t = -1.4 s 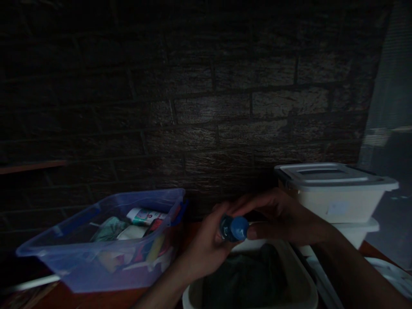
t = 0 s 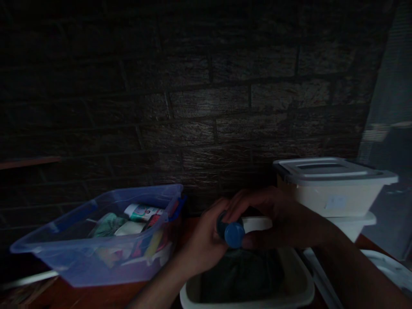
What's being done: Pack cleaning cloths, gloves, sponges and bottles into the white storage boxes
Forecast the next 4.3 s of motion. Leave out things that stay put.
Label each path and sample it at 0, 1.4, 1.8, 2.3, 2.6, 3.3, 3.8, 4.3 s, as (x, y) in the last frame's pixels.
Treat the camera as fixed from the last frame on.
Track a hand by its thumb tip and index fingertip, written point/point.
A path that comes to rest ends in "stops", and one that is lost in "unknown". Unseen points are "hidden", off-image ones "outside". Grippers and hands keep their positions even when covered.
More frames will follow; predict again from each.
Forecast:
left hand: (236, 233)/(237, 221) (239, 237)/(238, 226) (244, 235)/(245, 213) (241, 239)/(248, 210) (246, 239)/(249, 208) (251, 249)/(250, 225) (253, 247)/(248, 211) (247, 245)/(241, 232)
right hand: (248, 255)/(228, 226) (238, 257)/(233, 235) (244, 255)/(222, 231) (234, 274)/(216, 241) (243, 279)/(219, 240) (248, 268)/(227, 231) (239, 234)/(230, 212) (243, 192)/(238, 188)

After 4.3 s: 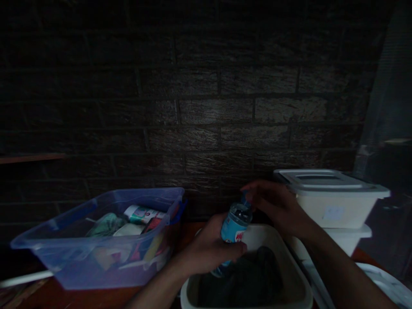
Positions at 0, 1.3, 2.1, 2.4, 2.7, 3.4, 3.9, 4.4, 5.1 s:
small clear bottle with blue cap and turquoise label: (232, 233) (236, 222) (237, 233) (237, 233) (236, 233) (235, 237) (236, 239) (237, 237) (233, 238)
left hand: (248, 251)/(242, 238) (247, 250)/(240, 228) (252, 255)/(248, 226) (250, 254)/(246, 227) (251, 251)/(247, 226) (253, 244)/(250, 222) (258, 251)/(256, 222) (256, 254)/(253, 220) (254, 243)/(248, 227)
right hand: (247, 198)/(242, 195) (255, 187)/(246, 189) (249, 193)/(248, 203) (249, 194)/(244, 198) (248, 196)/(245, 201) (248, 198)/(244, 208) (251, 206)/(239, 207) (254, 218)/(239, 209) (248, 205)/(242, 210)

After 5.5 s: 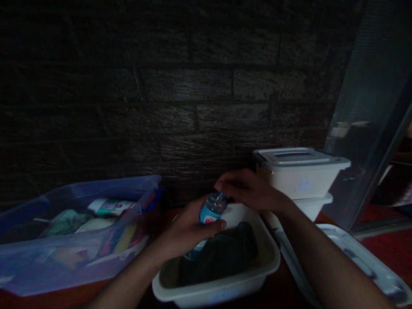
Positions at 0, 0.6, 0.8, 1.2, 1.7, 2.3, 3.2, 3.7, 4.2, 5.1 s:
small clear bottle with blue cap and turquoise label: (207, 220) (210, 218) (211, 216) (207, 218) (194, 196) (196, 191) (201, 179) (208, 171) (210, 168) (211, 165)
left hand: (227, 223)/(224, 209) (228, 226)/(230, 203) (228, 226)/(226, 204) (225, 229)/(225, 216) (188, 180)/(208, 189) (185, 178)/(200, 174) (196, 183)/(201, 170) (206, 192)/(207, 172) (207, 192)/(210, 173) (211, 201)/(210, 172)
right hand: (218, 188)/(218, 196) (223, 191)/(212, 191) (224, 195)/(214, 193) (222, 177)/(218, 183) (211, 203)/(208, 200) (203, 237)/(201, 226) (205, 218)/(201, 211) (212, 207)/(205, 201) (213, 207)/(208, 202) (214, 210)/(202, 196)

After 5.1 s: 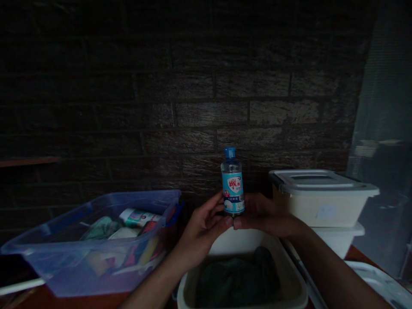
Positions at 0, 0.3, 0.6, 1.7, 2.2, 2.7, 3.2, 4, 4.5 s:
small clear bottle with blue cap and turquoise label: (232, 185) (234, 185) (233, 185) (221, 211) (219, 211) (219, 214) (221, 215) (224, 202) (221, 206)
left hand: (233, 219)/(231, 190) (233, 219)/(231, 190) (233, 219)/(231, 190) (221, 200)/(221, 201) (215, 197)/(213, 186) (215, 197)/(216, 190) (217, 198)/(217, 190) (217, 183)/(217, 176) (218, 186)/(217, 175)
right hand: (236, 228)/(224, 213) (236, 228)/(224, 214) (236, 228)/(222, 212) (231, 260)/(225, 246) (231, 250)/(216, 224) (234, 247)/(216, 227) (237, 252)/(218, 227) (232, 244)/(218, 223) (230, 242)/(218, 222)

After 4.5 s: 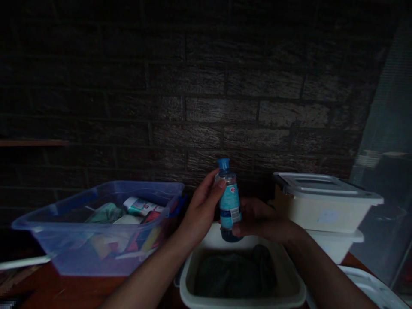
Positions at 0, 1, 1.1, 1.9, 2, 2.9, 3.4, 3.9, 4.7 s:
left hand: (227, 181)/(226, 170) (228, 183)/(224, 172) (229, 183)/(224, 172) (224, 180)/(224, 174) (224, 180)/(224, 174) (230, 184)/(228, 175) (230, 183)/(228, 176) (233, 185)/(232, 177) (244, 198)/(236, 177)
right hand: (236, 235)/(223, 216) (236, 232)/(227, 214) (237, 230)/(227, 215) (234, 233)/(222, 215) (234, 235)/(222, 216) (235, 239)/(223, 213) (235, 233)/(224, 214) (235, 234)/(225, 213) (236, 227)/(226, 204)

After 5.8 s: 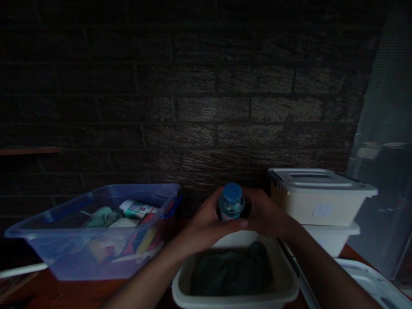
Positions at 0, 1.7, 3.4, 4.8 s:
small clear bottle with blue cap and turquoise label: (231, 205) (230, 248) (223, 250) (224, 251)
right hand: (231, 227)/(222, 202) (258, 251)/(250, 237) (242, 269)/(234, 260) (234, 257)/(239, 255)

